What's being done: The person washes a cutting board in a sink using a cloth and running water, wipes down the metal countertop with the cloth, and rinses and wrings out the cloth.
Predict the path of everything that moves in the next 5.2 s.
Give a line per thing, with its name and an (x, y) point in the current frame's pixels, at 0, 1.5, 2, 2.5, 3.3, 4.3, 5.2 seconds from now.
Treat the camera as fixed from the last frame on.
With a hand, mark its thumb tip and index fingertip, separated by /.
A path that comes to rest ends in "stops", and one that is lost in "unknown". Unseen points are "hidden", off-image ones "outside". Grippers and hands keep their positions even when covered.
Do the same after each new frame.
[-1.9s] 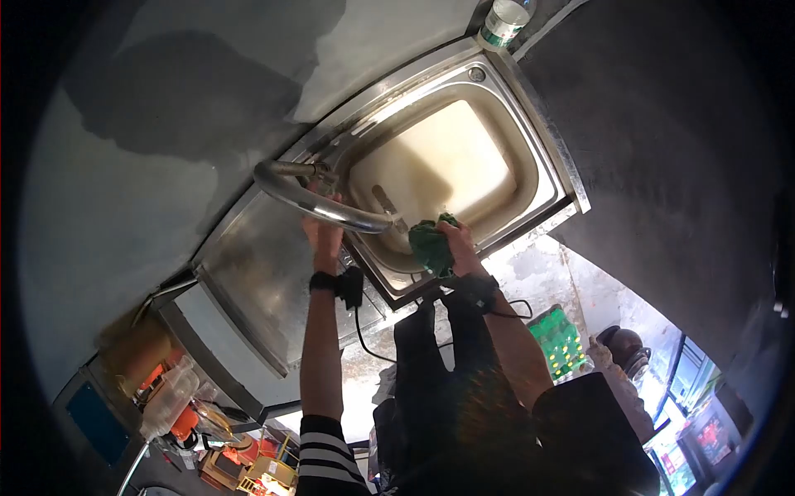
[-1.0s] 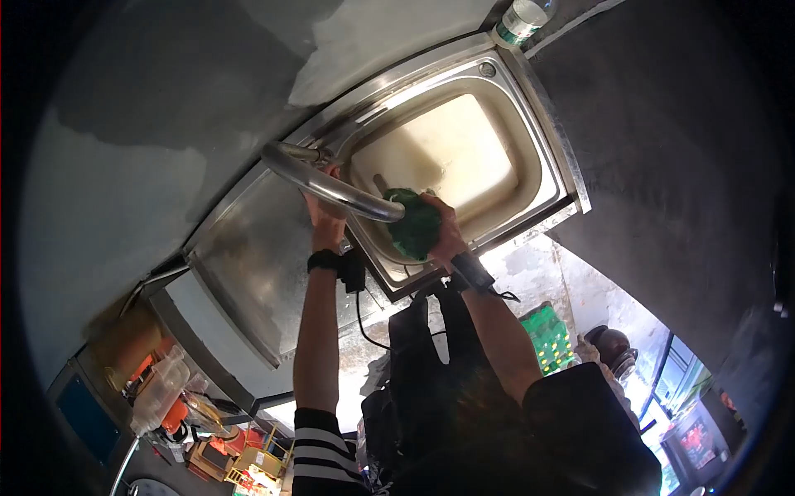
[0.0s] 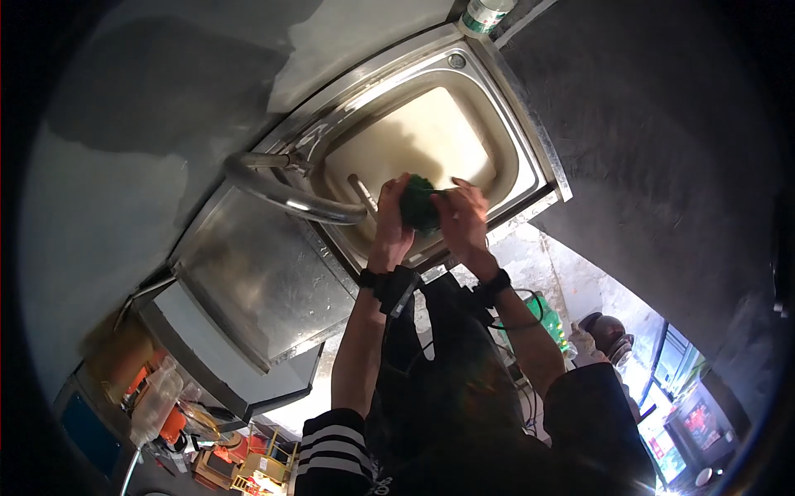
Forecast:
green cloth: (420, 205) (562, 192) (581, 206) (539, 193) (480, 153) (588, 222) (492, 136)
left hand: (404, 175)/(407, 176) (562, 243)/(491, 123) (561, 207)/(550, 182) (498, 165)/(512, 133) (492, 174)/(485, 155) (538, 169)/(584, 123) (547, 165)/(523, 165)
right hand: (435, 200)/(440, 201) (574, 172)/(569, 146) (624, 247)/(608, 173) (524, 221)/(504, 219) (501, 154)/(499, 134) (603, 304)/(570, 298) (507, 82)/(517, 66)

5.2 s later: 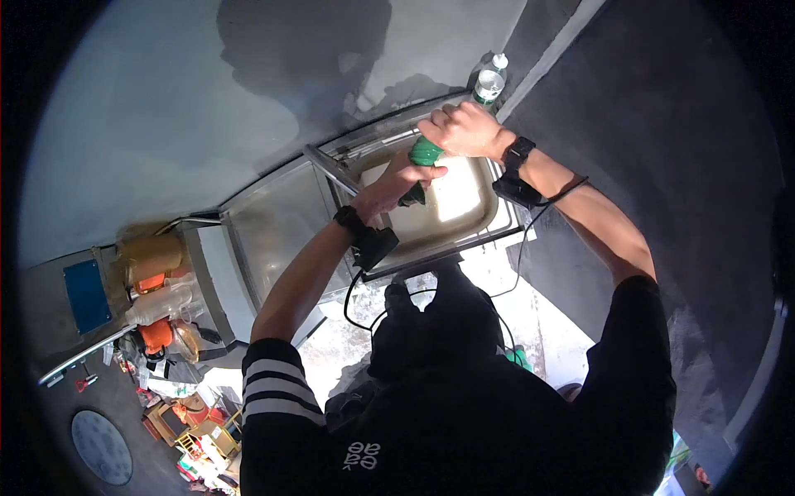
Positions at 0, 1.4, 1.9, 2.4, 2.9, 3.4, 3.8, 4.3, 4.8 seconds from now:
green cloth: (424, 156) (449, 196) (411, 150) (414, 146) (443, 189) (317, 272) (276, 230) (256, 215) (244, 263)
left hand: (447, 170)/(436, 170) (423, 162)/(432, 148) (420, 170)/(404, 166) (435, 161)/(420, 172) (439, 201)/(433, 193) (311, 282)/(296, 272) (288, 317)/(291, 311) (307, 338)/(312, 333) (303, 318)/(308, 311)
right hand: (438, 134)/(441, 127) (470, 204)/(424, 210) (445, 147)/(443, 133) (423, 121)/(423, 113) (456, 195)/(458, 157) (325, 290)/(323, 267) (270, 233)/(275, 219) (263, 219)/(254, 206) (250, 268)/(244, 261)

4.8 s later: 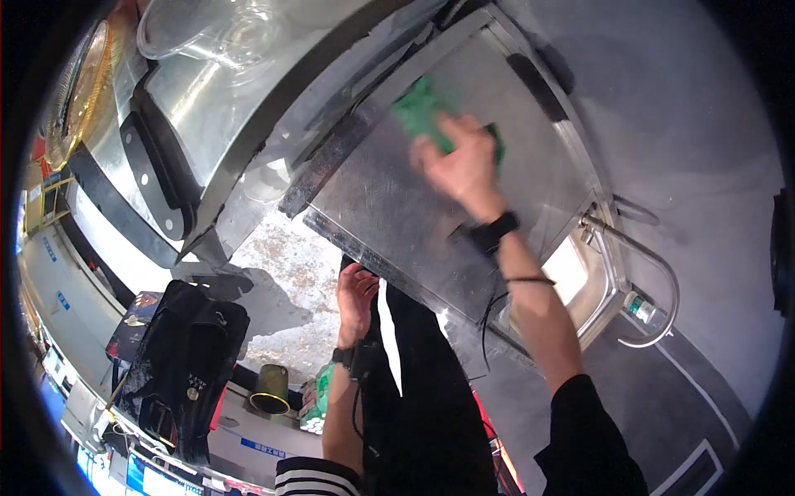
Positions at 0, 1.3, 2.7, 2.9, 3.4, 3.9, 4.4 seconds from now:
green cloth: (431, 117) (593, 193) (506, 15) (480, 19) (338, 166) (464, 45) (345, 148)
left hand: (347, 269)/(360, 265) (346, 249)/(335, 252) (354, 260)/(340, 263) (356, 259)/(344, 264) (348, 261)/(346, 265) (346, 255)/(358, 261) (351, 248)/(360, 249)
right hand: (428, 141)/(435, 116) (588, 196)/(596, 199) (500, 30)/(517, 16) (475, 3)/(486, 5) (286, 216)/(289, 196) (463, 20)/(467, 6) (293, 179)/(290, 153)

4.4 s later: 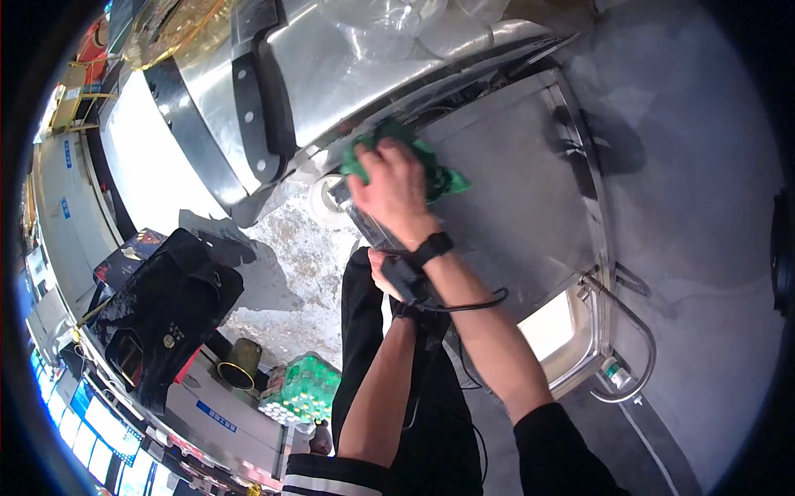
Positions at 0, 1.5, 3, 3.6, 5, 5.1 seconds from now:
green cloth: (410, 159) (313, 341) (462, 350) (579, 252) (555, 145) (569, 173)
left hand: (379, 247)/(384, 251) (317, 330)/(319, 322) (331, 283)/(334, 283) (355, 296)/(358, 297) (365, 298)/(367, 299) (361, 293)/(362, 295)
right hand: (356, 170)/(361, 147) (330, 351)/(330, 324) (448, 359)/(472, 348) (576, 271)/(595, 258) (534, 158)/(548, 147) (561, 189)/(569, 181)

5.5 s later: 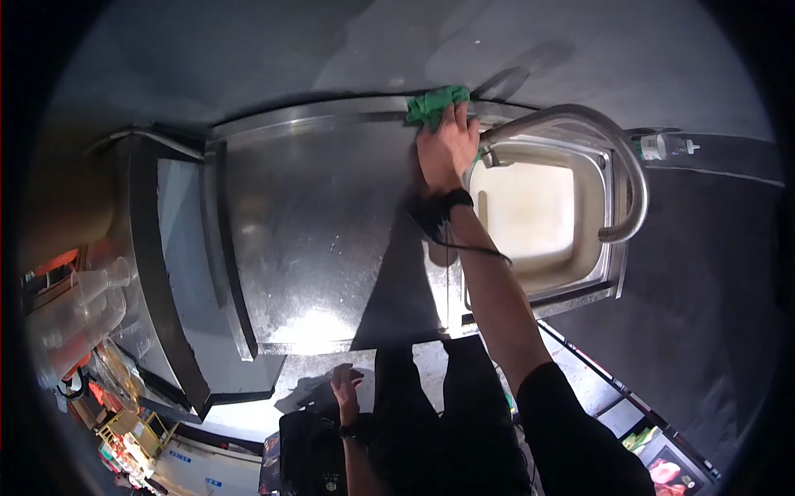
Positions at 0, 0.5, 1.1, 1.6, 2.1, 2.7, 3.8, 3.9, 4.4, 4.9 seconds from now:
green cloth: (436, 105) (223, 144) (508, 229) (513, 94) (508, 102) (604, 130) (635, 209) (654, 224) (634, 256) (638, 218)
curved metal faucet: (602, 125) (602, 125) (602, 125) (602, 125) (597, 162) (619, 171) stops
left hand: (346, 370)/(354, 367) (344, 386)/(349, 382) (345, 365)/(365, 355) (397, 349)/(408, 337) (417, 355)/(436, 346) (418, 355)/(435, 347) (590, 293)/(580, 297) (615, 262)/(607, 261) (571, 292)/(566, 292) (532, 275)/(531, 280)
right hand: (426, 129)/(446, 103) (227, 156)/(224, 142) (511, 231)/(514, 214) (510, 119)/(493, 95) (512, 127)/(499, 106) (592, 144)/(600, 124) (639, 214)/(635, 200) (655, 235)/(658, 220) (629, 262)/(633, 255) (633, 226)/(635, 221)

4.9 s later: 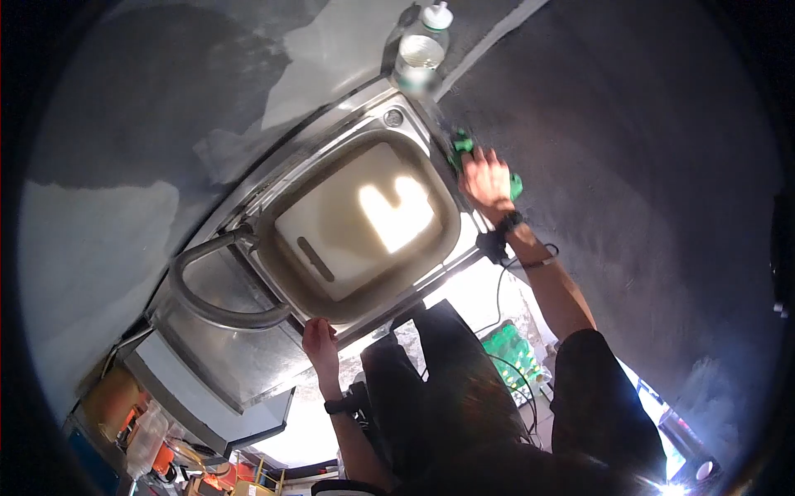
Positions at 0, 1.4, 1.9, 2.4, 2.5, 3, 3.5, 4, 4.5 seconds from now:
green cloth: (472, 155) (524, 264) (407, 310) (320, 357) (378, 341) (432, 309) (331, 294) (307, 291) (311, 262)
curved metal faucet: (189, 298) (189, 298) (189, 298) (189, 298) (189, 298) (237, 265) (246, 262) stops
left hand: (320, 321)/(326, 322) (281, 364)/(287, 357) (265, 325)/(270, 321) (262, 367)/(266, 361) (264, 342)/(262, 332) (258, 242)/(256, 237) (257, 255)/(256, 251) (253, 268)/(250, 259) (309, 293)/(304, 270)
right hand: (466, 172)/(469, 162) (524, 252)/(530, 251) (339, 341)/(351, 318) (337, 354)/(344, 348) (384, 340)/(391, 339) (428, 280)/(419, 284) (323, 274)/(328, 274) (300, 272)/(299, 261) (301, 291)/(295, 265)

